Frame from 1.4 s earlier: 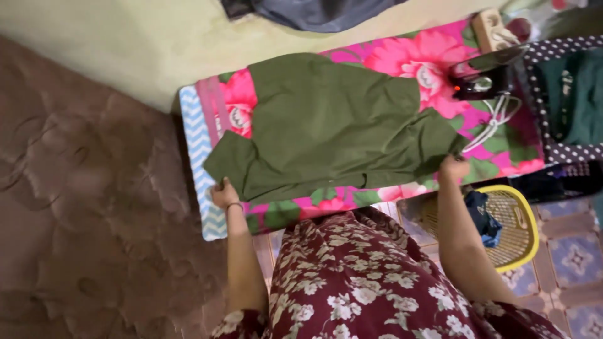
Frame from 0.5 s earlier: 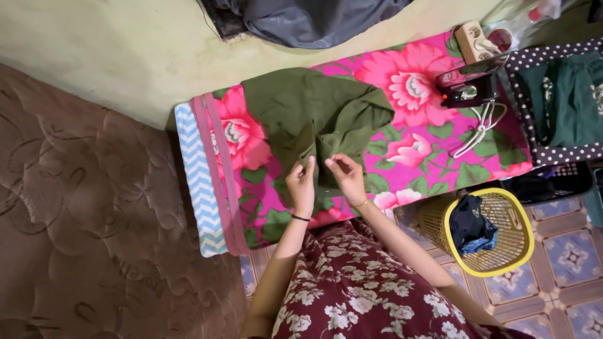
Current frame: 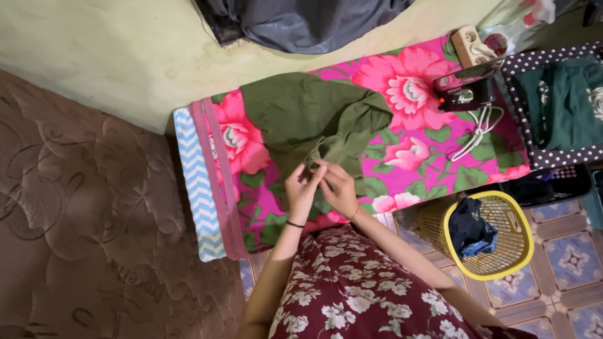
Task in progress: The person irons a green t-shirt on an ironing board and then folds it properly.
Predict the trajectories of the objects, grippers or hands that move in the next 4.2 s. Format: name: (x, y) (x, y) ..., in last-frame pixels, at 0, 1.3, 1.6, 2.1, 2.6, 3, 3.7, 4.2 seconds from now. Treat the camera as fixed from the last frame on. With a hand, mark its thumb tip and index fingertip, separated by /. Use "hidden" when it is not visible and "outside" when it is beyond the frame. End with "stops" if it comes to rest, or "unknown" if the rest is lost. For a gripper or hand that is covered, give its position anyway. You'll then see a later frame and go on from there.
olive green t-shirt: (316, 127) (377, 133) (361, 187) (336, 188) (286, 136) (323, 114) (338, 158) (342, 151)
left hand: (320, 169)/(319, 166) (194, 132)/(195, 126) (209, 172)/(210, 170) (213, 190)/(215, 187) (131, 160)/(131, 159) (193, 209)/(195, 198) (260, 250)/(265, 246) (302, 206)/(300, 194)
right hand: (321, 179)/(314, 169) (566, 202)/(555, 204) (472, 218)/(473, 216) (391, 138)/(396, 131) (449, 80)/(449, 74) (473, 123)/(475, 114) (456, 178)/(455, 174) (301, 198)/(298, 179)

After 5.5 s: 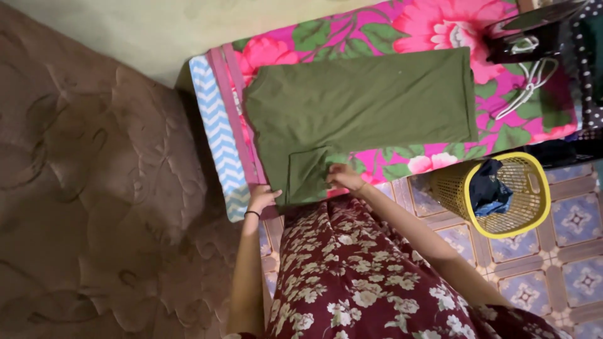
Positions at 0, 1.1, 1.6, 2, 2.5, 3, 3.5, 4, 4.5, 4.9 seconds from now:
olive green t-shirt: (353, 108) (355, 108) (372, 91) (358, 93) (351, 95) (349, 81) (360, 82) (365, 84) (373, 96) (375, 98)
left hand: (281, 190)/(278, 192) (258, 116)/(255, 120) (325, 67)/(310, 51) (467, 84)/(446, 77) (463, 57)/(455, 64) (400, 42)/(389, 24) (384, 50)/(371, 29) (396, 96)/(390, 71) (395, 107)/(382, 64) (330, 122)/(316, 101)
right hand: (328, 177)/(328, 176) (459, 141)/(466, 137) (479, 81)/(483, 76) (464, 93)/(468, 84) (454, 93)/(442, 94) (479, 48)/(469, 39) (478, 51)/(475, 49) (478, 103)/(477, 104) (483, 58)/(495, 56) (450, 84)/(459, 62)

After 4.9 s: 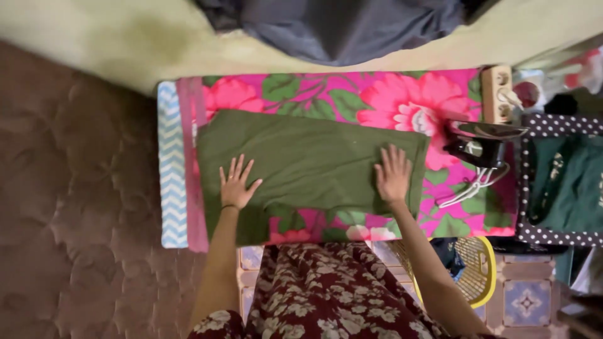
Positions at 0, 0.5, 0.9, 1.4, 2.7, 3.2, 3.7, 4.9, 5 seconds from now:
olive green t-shirt: (306, 165) (288, 163) (283, 158) (292, 145) (313, 156) (310, 154) (317, 164) (325, 183) (322, 180)
left hand: (261, 180)/(251, 157) (178, 222)/(209, 202) (191, 211)/(206, 205) (199, 169)/(190, 162) (241, 187)/(238, 166) (246, 187)/(236, 178) (258, 122)/(249, 105) (322, 145)/(319, 137) (315, 140)/(308, 135)
right hand: (377, 166)/(386, 148) (271, 217)/(257, 203) (248, 202)/(244, 198) (250, 168)/(259, 165) (291, 179)/(293, 174) (293, 189)/(309, 173) (251, 198)/(263, 180) (345, 214)/(351, 212) (345, 209)/(347, 208)

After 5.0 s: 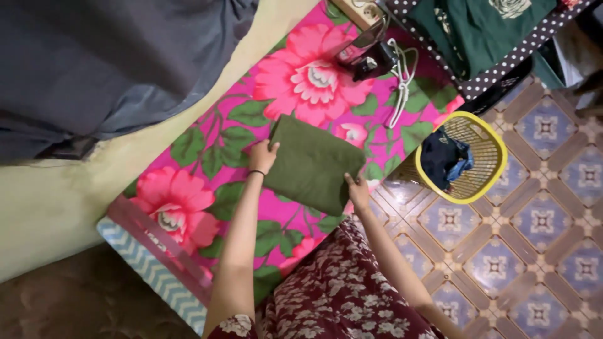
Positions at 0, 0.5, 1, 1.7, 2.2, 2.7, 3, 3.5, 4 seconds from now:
olive green t-shirt: (313, 165) (310, 179) (319, 190) (414, 246) (558, 232) outside outside outside outside
left hand: (280, 141)/(272, 141) (272, 166)/(262, 162) (282, 186)/(279, 192) (361, 229)/(362, 228) (501, 226)/(501, 208) (572, 149)/(557, 125) outside outside outside
right hand: (351, 171)/(352, 167) (340, 197)/(341, 204) (353, 201)/(347, 202) (462, 279)/(453, 264) outside/(596, 248) outside outside outside outside

